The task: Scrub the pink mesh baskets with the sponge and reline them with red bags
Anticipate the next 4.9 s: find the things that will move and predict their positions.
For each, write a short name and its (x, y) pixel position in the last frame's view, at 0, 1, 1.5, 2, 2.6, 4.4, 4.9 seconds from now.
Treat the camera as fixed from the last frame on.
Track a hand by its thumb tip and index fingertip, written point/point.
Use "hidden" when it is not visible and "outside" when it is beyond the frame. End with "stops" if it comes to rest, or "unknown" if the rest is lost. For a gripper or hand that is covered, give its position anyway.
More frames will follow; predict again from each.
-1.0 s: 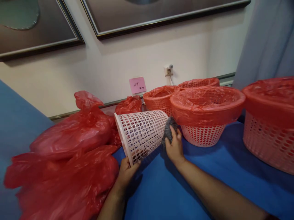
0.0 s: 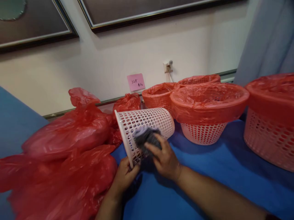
dark grey scrubbing sponge: (147, 141) (140, 150) (163, 130) (169, 127) (163, 128) (153, 132) (138, 151)
right hand: (156, 153)/(148, 143) (150, 164)/(140, 152) (162, 143)/(161, 130) (167, 137)/(167, 124) (162, 142)/(160, 130) (158, 149)/(151, 138) (148, 166)/(136, 156)

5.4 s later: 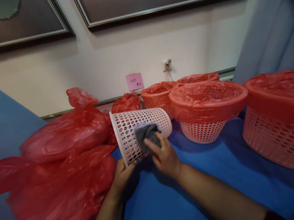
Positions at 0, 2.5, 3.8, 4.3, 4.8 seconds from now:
dark grey scrubbing sponge: (147, 137) (137, 157) (167, 125) (163, 127) (154, 133)
right hand: (155, 152)/(145, 141) (149, 164)/(136, 158) (167, 134)/(169, 121) (164, 138)/(162, 125) (158, 147)/(151, 134)

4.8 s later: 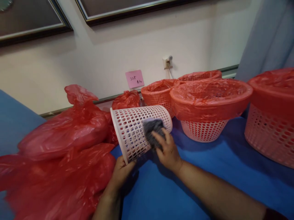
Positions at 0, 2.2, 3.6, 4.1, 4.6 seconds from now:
dark grey scrubbing sponge: (154, 132) (161, 126) (151, 133) (138, 153) (135, 156)
right hand: (158, 146)/(152, 133) (161, 141)/(159, 125) (158, 147)/(150, 137) (149, 163)/(136, 158) (148, 164)/(134, 160)

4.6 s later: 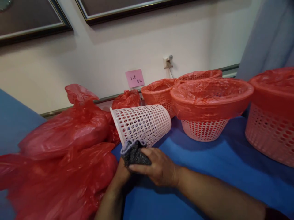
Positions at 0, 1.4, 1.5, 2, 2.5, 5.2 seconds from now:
dark grey scrubbing sponge: (136, 156) (162, 128) (161, 129) (167, 123) (170, 124) (167, 125)
right hand: (148, 163)/(135, 159) (162, 140)/(159, 127) (162, 141)/(158, 128) (165, 137)/(163, 123) (167, 133)/(168, 121) (165, 136)/(164, 123)

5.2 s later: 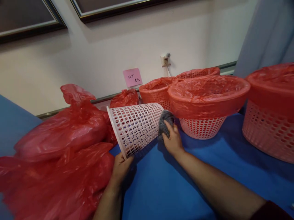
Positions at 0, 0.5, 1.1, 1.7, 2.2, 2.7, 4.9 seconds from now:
left hand: (138, 156)/(139, 145) (141, 156)/(141, 146) (141, 155)/(140, 148) (139, 153)/(137, 147) (139, 152)/(136, 145) (143, 161)/(146, 148) (140, 153)/(137, 145)
right hand: (164, 135)/(162, 122) (164, 135)/(163, 122) (164, 136)/(160, 123) (161, 139)/(157, 126) (165, 134)/(165, 121) (164, 135)/(163, 123) (163, 137)/(162, 123)

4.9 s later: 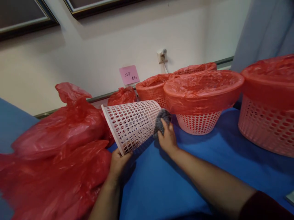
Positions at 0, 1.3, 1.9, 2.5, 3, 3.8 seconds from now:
dark grey scrubbing sponge: (162, 121) (136, 141) (153, 125) (156, 123) (137, 147) (134, 143)
left hand: (136, 150)/(133, 142) (134, 152)/(135, 144) (132, 150)/(130, 145) (133, 151)/(131, 143) (141, 161)/(142, 152) (134, 150)/(132, 147)
right hand: (159, 134)/(158, 120) (145, 152)/(136, 143) (155, 137)/(150, 125) (157, 135)/(154, 123) (142, 161)/(130, 151) (146, 150)/(133, 143)

